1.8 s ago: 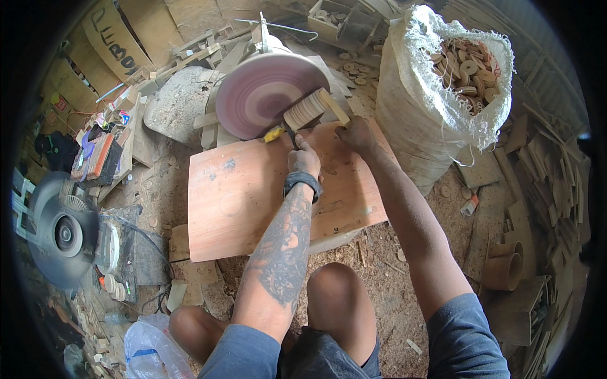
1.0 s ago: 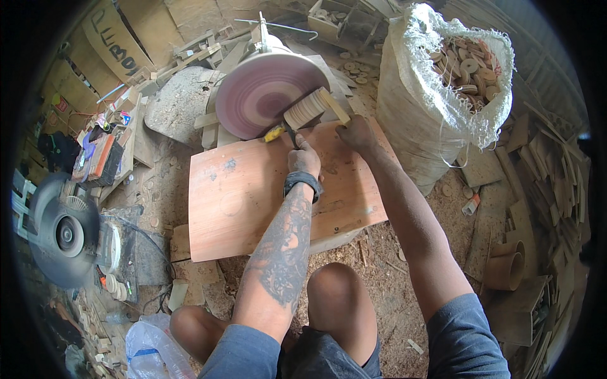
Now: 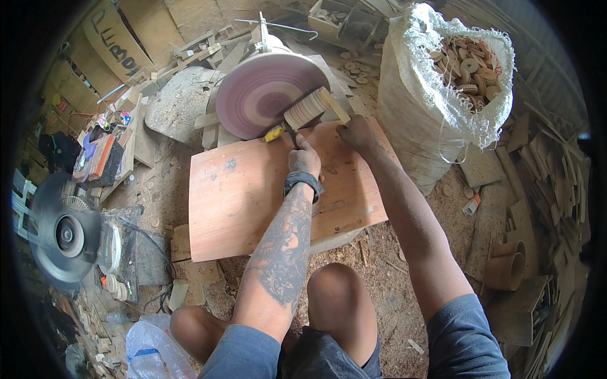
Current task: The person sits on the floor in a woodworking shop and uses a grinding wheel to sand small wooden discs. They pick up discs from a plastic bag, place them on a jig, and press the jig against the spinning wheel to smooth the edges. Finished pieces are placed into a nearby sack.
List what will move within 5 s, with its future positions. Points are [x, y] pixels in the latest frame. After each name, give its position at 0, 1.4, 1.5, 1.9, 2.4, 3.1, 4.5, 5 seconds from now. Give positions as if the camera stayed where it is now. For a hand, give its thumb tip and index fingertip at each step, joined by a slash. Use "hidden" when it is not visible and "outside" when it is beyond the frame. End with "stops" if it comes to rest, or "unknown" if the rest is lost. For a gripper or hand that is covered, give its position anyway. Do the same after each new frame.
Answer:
jig with yellow-handled spindle: [290, 133] [194, 248] [187, 256] [246, 167] [284, 141] stops
flat wooden stick with hole: [336, 106] [282, 206] [273, 213] [314, 156] [333, 123] [332, 121] [334, 118] [336, 118]
long stack of wooden discs: [305, 109] [226, 202] [216, 210] [274, 143] [305, 122] stops
left hand: [300, 131]/[310, 156] [225, 274]/[216, 267] [215, 282]/[205, 271] [256, 185]/[263, 192] [293, 144]/[294, 153] [295, 142]/[295, 152] stops
right hand: [341, 128]/[346, 126] [270, 231]/[279, 233] [260, 237]/[270, 239] [316, 162]/[313, 172] [334, 127]/[339, 138] [332, 127]/[337, 144] [334, 126]/[342, 138] [336, 126]/[342, 137]

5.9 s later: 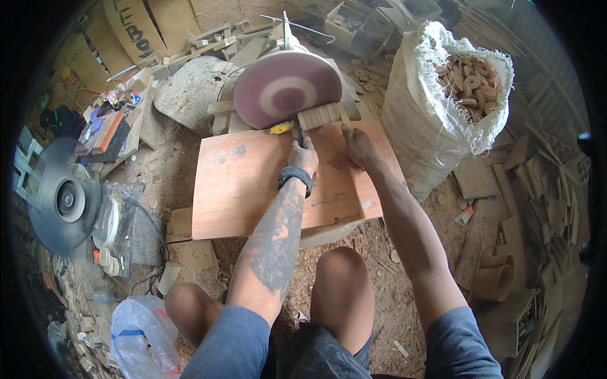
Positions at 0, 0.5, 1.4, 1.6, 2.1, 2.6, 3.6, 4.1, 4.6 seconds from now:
jig with yellow-handled spindle: [297, 132] [259, 170] [163, 285] [148, 304] [149, 286] [108, 322] [313, 247] [255, 153] [240, 168]
flat wooden stick with hole: [344, 117] [331, 152] [206, 280] [171, 299] [168, 312] [143, 348] [350, 249] [263, 154] [251, 165]
long stack of wooden discs: [319, 117] [288, 141] [128, 229] [97, 258] [69, 213] hidden hidden hidden hidden
translucent plastic bag with blue stripe: [144, 338] [144, 338] [144, 338] [144, 338] [154, 343] [146, 338] [145, 306] stops
left hand: [307, 136]/[305, 144] [274, 191]/[258, 186] [163, 295]/[185, 282] [145, 330]/[165, 322] [131, 372]/[134, 376] [108, 356]/[113, 360] [321, 278]/[333, 281] [270, 172]/[268, 174] [257, 179]/[260, 180]
right hand: [344, 127]/[349, 136] [325, 165]/[333, 178] [212, 307]/[218, 302] [189, 348]/[190, 317] [175, 328]/[179, 296] [157, 359]/[128, 337] [351, 285]/[351, 265] [481, 81]/[478, 78] [484, 46]/[483, 42]

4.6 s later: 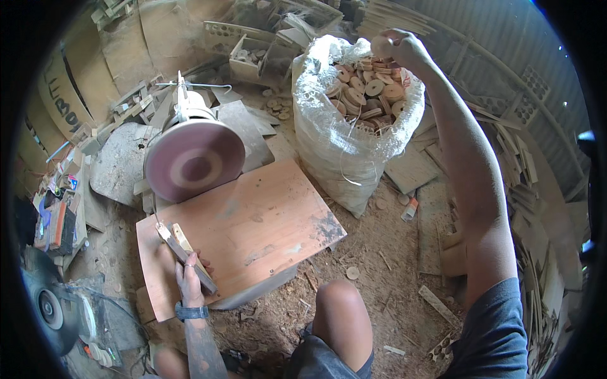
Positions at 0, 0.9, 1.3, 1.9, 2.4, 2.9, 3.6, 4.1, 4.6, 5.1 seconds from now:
jig with yellow-handled spindle: [175, 246] [176, 248] [177, 248] [178, 246] [178, 246] [179, 242] [177, 250] [176, 253] [186, 256] [194, 258]
flat wooden stick with hole: [183, 241] [184, 241] [183, 241] [184, 239] [183, 239] [186, 237] [184, 245] [187, 262] [189, 250] [189, 264]
short stack of wooden discs: [382, 46] [374, 80] [369, 84] [362, 89] [356, 94] [284, 221] [287, 227] [279, 223] [261, 207] [255, 208]
left hand: [192, 253]/[196, 251] [193, 258]/[195, 254] [194, 257]/[195, 253] [196, 256]/[198, 254] [197, 258]/[199, 254] [198, 253]/[198, 254] [200, 262]/[199, 260] [197, 277]/[185, 274] [211, 280]/[197, 278] [222, 285]/[204, 281]
right hand: [381, 44]/[379, 39] [379, 76]/[375, 70] [370, 81]/[377, 70] [389, 95]/[384, 78] [361, 111]/[352, 88] [299, 237]/[273, 218] [281, 216]/[289, 208] [278, 225]/[276, 206] [256, 218]/[274, 192] [248, 223]/[269, 194]

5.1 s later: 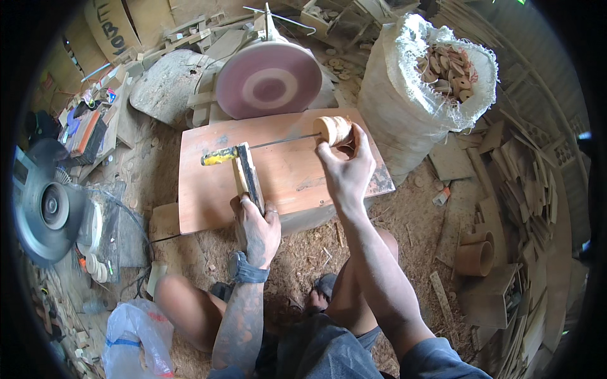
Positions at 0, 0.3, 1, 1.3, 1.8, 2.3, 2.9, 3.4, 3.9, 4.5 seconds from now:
jig with yellow-handled spindle: [247, 171] [255, 173] [217, 173] [216, 175] [217, 175] [216, 174] [215, 176] [218, 178] stops
flat wooden stick with hole: [238, 175] [233, 173] [223, 169] [224, 171] [225, 172] [225, 171] [224, 173] [226, 173] stops
short stack of wooden discs: [334, 131] [274, 145] [212, 142] [210, 145] [209, 145] [209, 145] [208, 146] [212, 145] [213, 145] [218, 141]
handful of wooden discs: hidden hidden hidden hidden [446, 44] hidden hidden [436, 70] [424, 75] [356, 150]
left hand: [267, 205]/[248, 197] [286, 205]/[272, 192] [235, 188]/[234, 186] [235, 189]/[234, 185] [236, 191]/[234, 186] [236, 189]/[234, 184] [235, 192]/[233, 186] [237, 192]/[235, 184] [238, 191]/[234, 183] [242, 188]/[237, 183]
right hand: [324, 143]/[349, 124] [275, 179]/[293, 134] [435, 62]/[437, 59] [413, 63]/[421, 54] [430, 48]/[437, 47] [430, 52]/[425, 38] [426, 52]/[418, 38] [438, 62]/[436, 63] [424, 66]/[425, 72] [353, 156]/[354, 139]

